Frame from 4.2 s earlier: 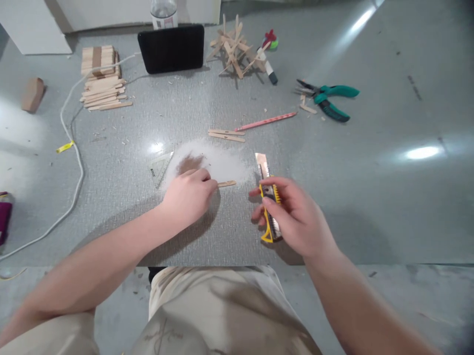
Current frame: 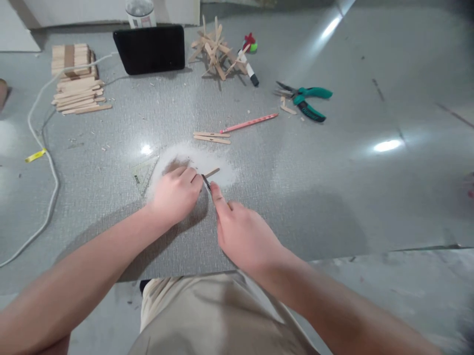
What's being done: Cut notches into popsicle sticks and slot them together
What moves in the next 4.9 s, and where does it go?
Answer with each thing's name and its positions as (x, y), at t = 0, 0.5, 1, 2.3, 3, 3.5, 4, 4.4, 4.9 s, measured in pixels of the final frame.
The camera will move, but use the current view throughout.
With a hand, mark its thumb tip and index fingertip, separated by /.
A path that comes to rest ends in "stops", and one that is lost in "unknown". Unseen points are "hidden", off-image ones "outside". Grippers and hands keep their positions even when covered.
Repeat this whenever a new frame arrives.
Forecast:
yellow and black utility knife: (213, 198) (213, 198) (212, 196) (213, 196) (212, 194) (229, 201) (245, 210) (249, 218) (248, 224)
wooden popsicle stick: (204, 176) (204, 176) (203, 176) (205, 176) (205, 176) (206, 186) (219, 196) (238, 217) (240, 236)
left hand: (192, 182)/(191, 191) (190, 181)/(191, 191) (190, 181)/(191, 190) (191, 183)/(193, 190) (193, 181)/(193, 188) (198, 174)/(196, 179) (216, 210)/(218, 208) (224, 231)/(221, 247) (238, 247)/(220, 268)
right hand: (225, 220)/(211, 188) (228, 215)/(211, 183) (226, 216)/(210, 185) (228, 214)/(214, 182) (221, 213)/(215, 182) (224, 207)/(223, 198) (243, 217)/(233, 205) (242, 220)/(237, 218) (232, 219)/(241, 227)

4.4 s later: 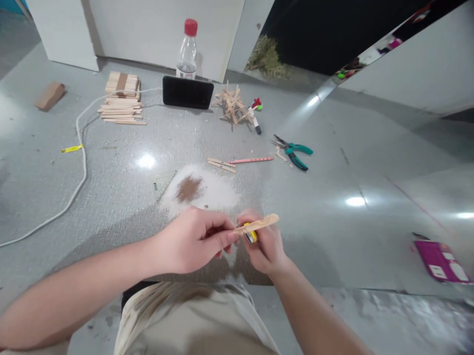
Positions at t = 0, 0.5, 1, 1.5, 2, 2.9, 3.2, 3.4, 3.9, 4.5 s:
yellow and black utility knife: (250, 234) (250, 239) (250, 243) (242, 224) (230, 215) (217, 206) (217, 203) (217, 202) (217, 202) hidden
wooden popsicle stick: (248, 227) (250, 241) (244, 235) (224, 201) (211, 199) (213, 191) stops
left hand: (237, 236)/(231, 250) (249, 248)/(230, 266) (248, 246)/(225, 262) (227, 208)/(219, 223) (202, 199)/(198, 204) (201, 194)/(201, 201) stops
right hand: (244, 235)/(240, 232) (236, 232)/(243, 240) (235, 230)/(248, 245) (235, 225)/(242, 232) (228, 220)/(225, 215) (228, 221)/(223, 214) (229, 221)/(225, 213) (229, 220)/(223, 211) (231, 219)/(225, 208) unknown

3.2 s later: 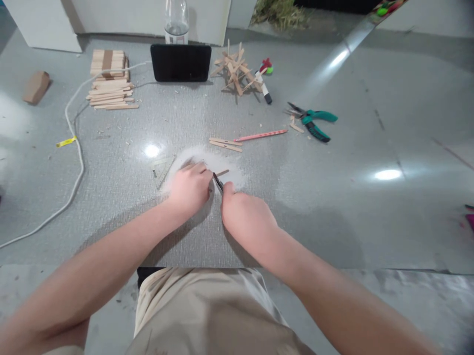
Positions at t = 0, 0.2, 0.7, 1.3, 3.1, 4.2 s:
yellow and black utility knife: (221, 187) (220, 186) (221, 187) hidden (222, 187) (261, 201)

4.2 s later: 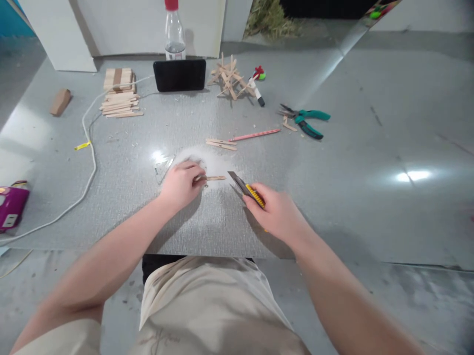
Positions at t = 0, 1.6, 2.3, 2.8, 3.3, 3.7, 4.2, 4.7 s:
yellow and black utility knife: (254, 194) (266, 191) (235, 183) (234, 183) (233, 183) (232, 183) (234, 183) (237, 181)
left hand: (202, 179)/(205, 180) (211, 196)/(225, 171) (212, 195)/(224, 173) (212, 196)/(225, 174) (212, 195)/(225, 174) (212, 195)/(226, 174) (212, 195)/(225, 173) (211, 191)/(225, 175)
right hand: (245, 198)/(247, 199) (264, 204)/(258, 183) (258, 194)/(234, 184) (257, 194)/(232, 183) (258, 195)/(231, 179) (257, 195)/(230, 179) (257, 193)/(233, 184) (257, 184)/(236, 190)

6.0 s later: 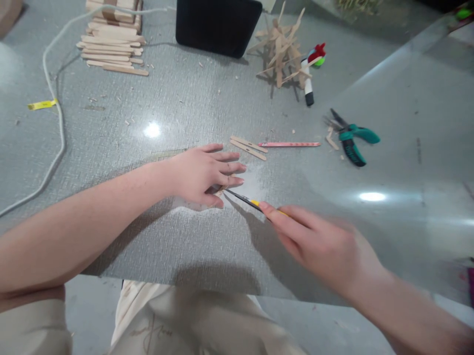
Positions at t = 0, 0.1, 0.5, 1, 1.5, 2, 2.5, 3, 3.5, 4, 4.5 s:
yellow and black utility knife: (262, 207) (261, 209) (261, 210) (265, 219) (290, 211) (303, 210) (335, 213) stops
wooden popsicle stick: (223, 187) (222, 188) (222, 189) (222, 192) (229, 195) (224, 199) (221, 203) (226, 204) (230, 203) (234, 205) (238, 204)
left hand: (221, 206)/(242, 186) (221, 206)/(242, 186) (221, 206)/(241, 187) (221, 204)/(242, 186) (223, 205)/(243, 182) (209, 203)/(208, 201) (208, 199)/(210, 203) (218, 202)/(216, 201) (223, 200)/(222, 198) (230, 205)/(227, 204) (233, 207)/(222, 217)
right hand: (284, 220)/(260, 210) (281, 220)/(258, 211) (283, 221)/(255, 213) (278, 229)/(261, 224) (291, 221)/(281, 202) (281, 206)/(282, 190) (231, 209)/(229, 208) (235, 207)/(234, 211) (240, 208)/(237, 209) (243, 210)/(238, 212) (247, 208)/(239, 208)

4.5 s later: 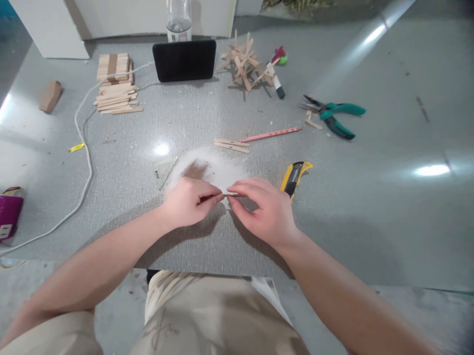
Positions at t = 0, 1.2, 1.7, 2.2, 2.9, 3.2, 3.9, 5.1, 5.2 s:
wooden popsicle stick: (226, 194) (226, 195) (223, 188) (233, 200) (237, 195) (234, 195) (238, 197) (238, 191) (239, 192)
left hand: (222, 197)/(217, 208) (222, 197)/(217, 207) (218, 188)/(217, 199) (219, 200)/(230, 197) (229, 198)/(226, 202) (229, 199)/(226, 205) (234, 200)/(227, 206) (234, 197)/(228, 202) (235, 197)/(229, 202)
right hand: (233, 196)/(227, 196) (233, 197)/(225, 200) (229, 204)/(222, 209) (291, 167)/(280, 161) (241, 198)/(238, 198) (240, 198)/(236, 198) (235, 202)/(252, 193) (238, 195)/(258, 189) (237, 195)/(256, 189)

